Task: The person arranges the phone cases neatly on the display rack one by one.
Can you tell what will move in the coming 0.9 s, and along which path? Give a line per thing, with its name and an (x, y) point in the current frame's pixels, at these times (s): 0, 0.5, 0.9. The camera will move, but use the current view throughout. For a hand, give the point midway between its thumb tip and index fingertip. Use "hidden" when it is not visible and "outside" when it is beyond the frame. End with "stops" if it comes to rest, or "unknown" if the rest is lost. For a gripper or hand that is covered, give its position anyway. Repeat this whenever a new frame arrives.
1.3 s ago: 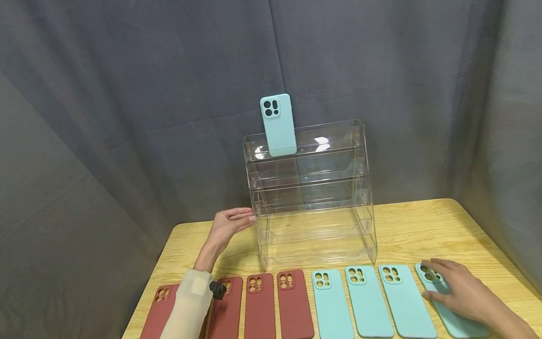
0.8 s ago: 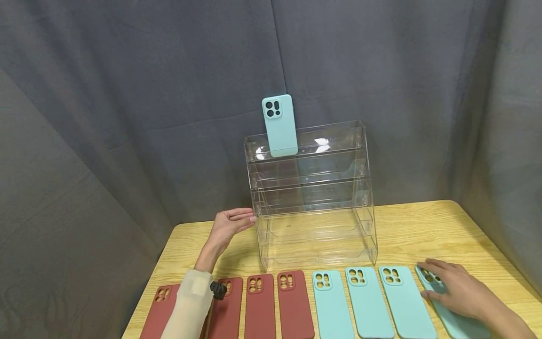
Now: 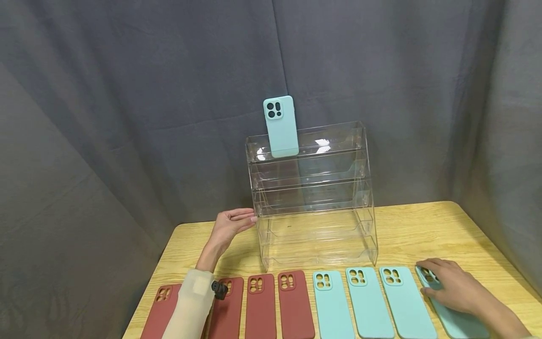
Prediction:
light blue phone case: (452, 302) (448, 292) (427, 256)
right hand: (410, 270) (409, 260) (393, 228)

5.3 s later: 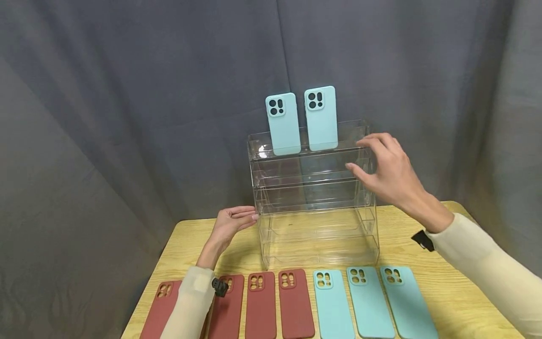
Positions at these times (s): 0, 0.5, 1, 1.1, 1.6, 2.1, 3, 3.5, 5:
light blue phone case: (408, 303) (408, 303) (409, 301) (410, 301) (410, 301) (412, 301) (408, 287) (381, 258) (313, 139)
right hand: (349, 158) (375, 226) (378, 270) (379, 272) (378, 275) (378, 274) (372, 256) (355, 229) (295, 123)

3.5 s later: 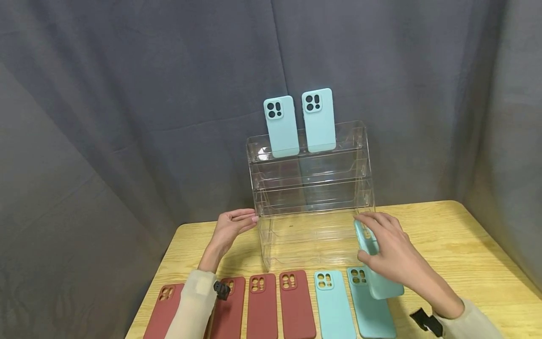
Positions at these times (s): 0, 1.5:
light blue phone case: (379, 258) (309, 142)
right hand: (354, 229) (293, 125)

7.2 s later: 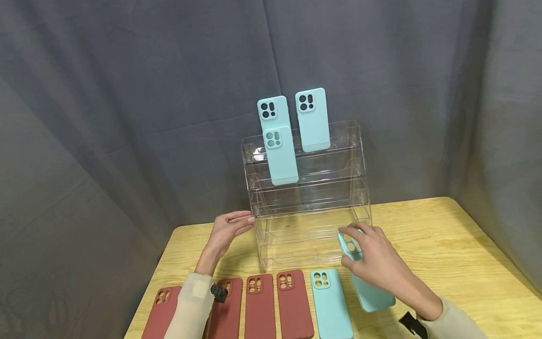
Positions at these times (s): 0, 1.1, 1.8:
light blue phone case: (366, 271) (340, 170) (323, 133)
right hand: (338, 238) (323, 146) (306, 115)

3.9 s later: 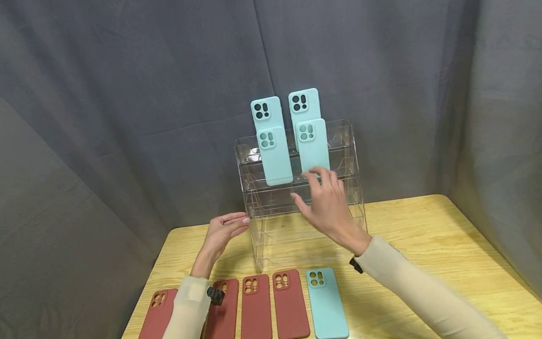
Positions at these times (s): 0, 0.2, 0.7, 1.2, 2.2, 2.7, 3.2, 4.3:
light blue phone case: (327, 303) (327, 303) (327, 303) (327, 304) (331, 302) (325, 297) (316, 248) (291, 172)
right hand: (297, 184) (297, 211) (305, 267) (306, 281) (307, 279) (300, 267) (297, 222) (274, 157)

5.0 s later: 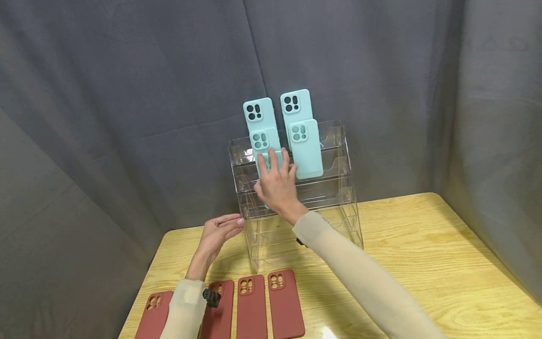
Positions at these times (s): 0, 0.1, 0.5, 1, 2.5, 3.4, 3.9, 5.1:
left hand: (245, 215) (244, 215) (244, 215) (244, 216) (243, 223) (267, 250) (278, 264) (295, 277)
right hand: (261, 166) (260, 168) (260, 172) (259, 174) (314, 171) (354, 185) (354, 188) (352, 191)

